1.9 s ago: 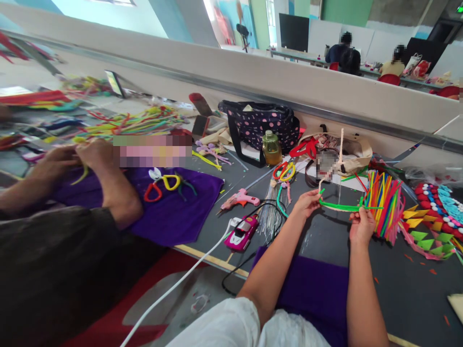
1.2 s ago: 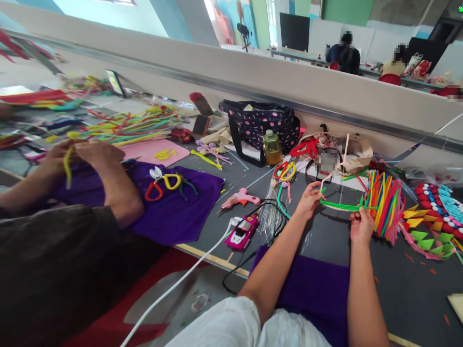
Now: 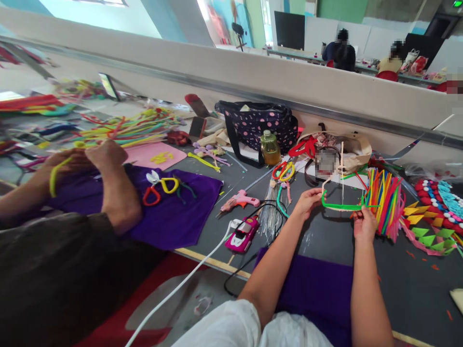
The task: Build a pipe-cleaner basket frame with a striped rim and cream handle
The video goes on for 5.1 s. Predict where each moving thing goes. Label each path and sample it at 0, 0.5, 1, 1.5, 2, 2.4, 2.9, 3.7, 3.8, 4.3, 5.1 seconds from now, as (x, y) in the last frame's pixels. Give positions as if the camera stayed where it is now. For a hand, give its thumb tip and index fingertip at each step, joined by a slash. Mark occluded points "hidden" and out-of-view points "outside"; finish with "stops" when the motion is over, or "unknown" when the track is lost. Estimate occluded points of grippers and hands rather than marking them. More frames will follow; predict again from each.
green and cream pipe-cleaner basket frame: (342, 193) (340, 193) (339, 192) (335, 189) (336, 190) (334, 191) (333, 190) (332, 189) (333, 189) stops
left hand: (324, 195)/(324, 191) (321, 198)/(320, 192) (324, 199)/(326, 197) (333, 202)/(335, 203) (335, 206)/(337, 200) (334, 206)/(336, 202) (334, 206)/(335, 198) (333, 205)/(333, 202) stops
right hand: (362, 206)/(364, 211) (360, 206)/(361, 212) (360, 205)/(360, 210) (354, 206)/(354, 207) (352, 206)/(353, 209) (350, 206)/(352, 210) (351, 205)/(351, 209) (350, 205)/(349, 208) (350, 205)/(348, 208) (351, 204)/(352, 206) (349, 205)/(356, 199)

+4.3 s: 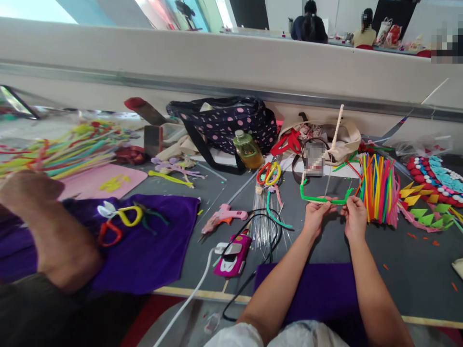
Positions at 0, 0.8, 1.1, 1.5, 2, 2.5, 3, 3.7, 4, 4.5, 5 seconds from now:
green and cream pipe-cleaner basket frame: (327, 185) (329, 186) (328, 188) (327, 187) (323, 187) (327, 187) (331, 187) (337, 187) (332, 187) (329, 185) (336, 185)
right hand: (348, 198)/(349, 200) (346, 200)/(352, 191) (346, 201)/(354, 187) (344, 202)/(341, 199) (345, 201)/(345, 201) (346, 200)/(348, 200) (349, 198)/(351, 200) (345, 200)/(347, 201) (345, 201)/(346, 201) (343, 201)/(344, 202) (341, 201)/(352, 189)

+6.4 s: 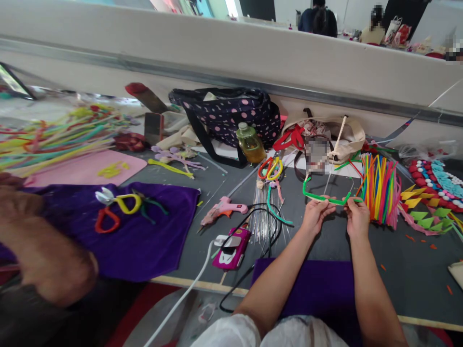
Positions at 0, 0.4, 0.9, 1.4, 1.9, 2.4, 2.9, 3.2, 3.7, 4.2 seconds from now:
green and cream pipe-cleaner basket frame: (328, 185) (330, 185) (336, 185) (344, 188) (331, 184) (330, 184) (340, 186) (333, 185) stops
left hand: (329, 201)/(329, 198) (332, 202)/(331, 199) (335, 203)/(336, 201) (337, 205)/(340, 203) (332, 202)/(332, 200) (330, 200)/(330, 198) (336, 203)/(337, 202) stops

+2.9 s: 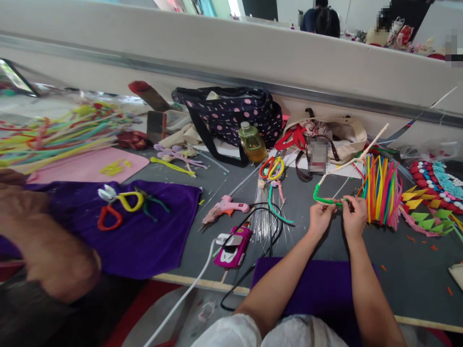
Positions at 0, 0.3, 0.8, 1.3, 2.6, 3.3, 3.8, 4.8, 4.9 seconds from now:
right hand: (345, 200)/(345, 197) (354, 199)/(353, 199) (354, 199)/(355, 201) (353, 198)/(354, 200) (349, 201)/(348, 199) (345, 199)/(346, 199) (354, 198)/(355, 199) stops

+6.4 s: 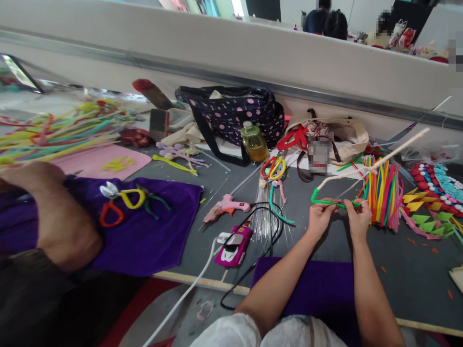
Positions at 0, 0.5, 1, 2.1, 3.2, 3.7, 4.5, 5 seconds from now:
right hand: (346, 200)/(352, 205) (352, 201)/(356, 201) (355, 201)/(353, 201) (357, 199)/(356, 201) (353, 200)/(363, 195) (353, 203)/(359, 192) (353, 199)/(363, 196) (353, 199)/(368, 194)

